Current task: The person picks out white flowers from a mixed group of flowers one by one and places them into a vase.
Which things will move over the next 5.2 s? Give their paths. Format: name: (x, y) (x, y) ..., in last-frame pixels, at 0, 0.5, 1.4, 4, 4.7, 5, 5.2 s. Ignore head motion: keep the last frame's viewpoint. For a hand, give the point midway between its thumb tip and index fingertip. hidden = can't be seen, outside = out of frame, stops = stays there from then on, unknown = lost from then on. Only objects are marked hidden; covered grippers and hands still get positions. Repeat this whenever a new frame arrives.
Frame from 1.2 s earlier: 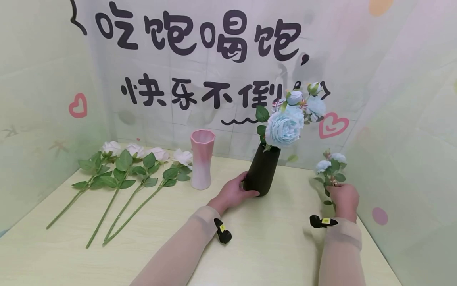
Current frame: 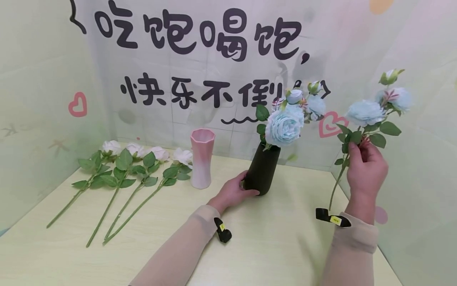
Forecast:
light blue flower sprig: (367, 130) (386, 124) (398, 130) hidden (306, 130) (302, 131) (299, 132)
right hand: (345, 143) (357, 136) (375, 130) unknown

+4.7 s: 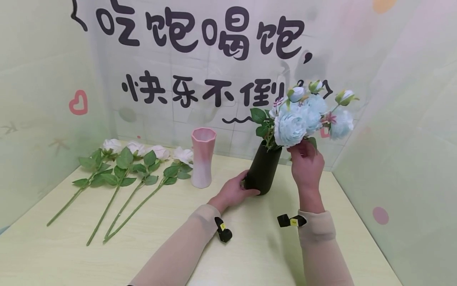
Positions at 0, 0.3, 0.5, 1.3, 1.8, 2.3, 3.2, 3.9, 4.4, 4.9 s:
light blue flower sprig: (308, 130) (305, 131) (301, 132) stops
left hand: (250, 180) (250, 180) (250, 180) (250, 180) (250, 180) (250, 180) (249, 180) (247, 182) (242, 180) (225, 184)
right hand: (285, 144) (282, 145) (280, 145) (279, 146) (278, 145) (280, 146) (282, 149) (268, 183) (256, 188) (229, 178)

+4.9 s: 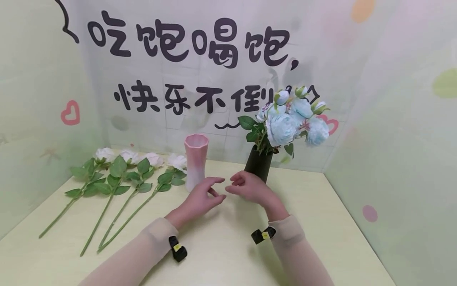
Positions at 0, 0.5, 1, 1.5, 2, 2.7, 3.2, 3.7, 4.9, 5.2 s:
white rose with leafy stem: (159, 185) (159, 185) (159, 185) (159, 185) (158, 188) (159, 190) (158, 189) (158, 183) (158, 165) (153, 146)
left hand: (218, 188) (181, 188) (149, 189) (147, 195) (147, 200) (148, 199) (148, 193) (148, 191) (149, 177) (149, 162)
right hand: (223, 183) (207, 179) (197, 178) (192, 177) stops

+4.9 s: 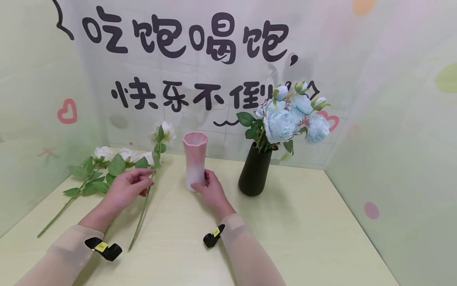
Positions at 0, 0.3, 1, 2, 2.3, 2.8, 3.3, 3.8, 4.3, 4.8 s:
white rose with leafy stem: (156, 163) (150, 144) (141, 108) (104, 97) (114, 100) (143, 108) (154, 109) (172, 121) (180, 130) (180, 129)
left hand: (148, 175) (147, 161) (144, 127) (131, 108) (139, 113) (160, 125) (167, 133) (178, 139) (176, 140) (171, 139)

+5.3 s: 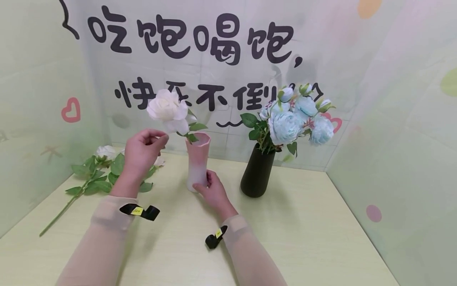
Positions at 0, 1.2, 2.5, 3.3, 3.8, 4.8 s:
white rose with leafy stem: (145, 181) (145, 181) (142, 180) (143, 178) (147, 165) (142, 126)
left hand: (161, 136) (143, 161) (138, 180) (139, 174) (142, 156) (129, 119)

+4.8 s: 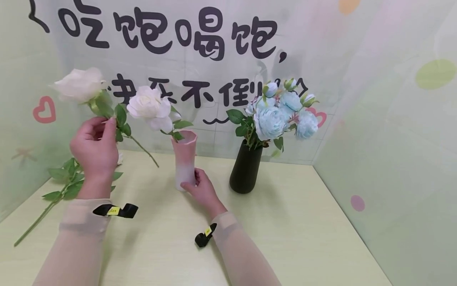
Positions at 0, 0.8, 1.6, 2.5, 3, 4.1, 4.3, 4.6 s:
white rose with leafy stem: (118, 126) (86, 106) (100, 108) (130, 114) (141, 117) (174, 129) stops
left hand: (108, 118) (76, 105) (83, 104) (121, 113) (132, 114) (166, 138) (162, 137) (153, 133)

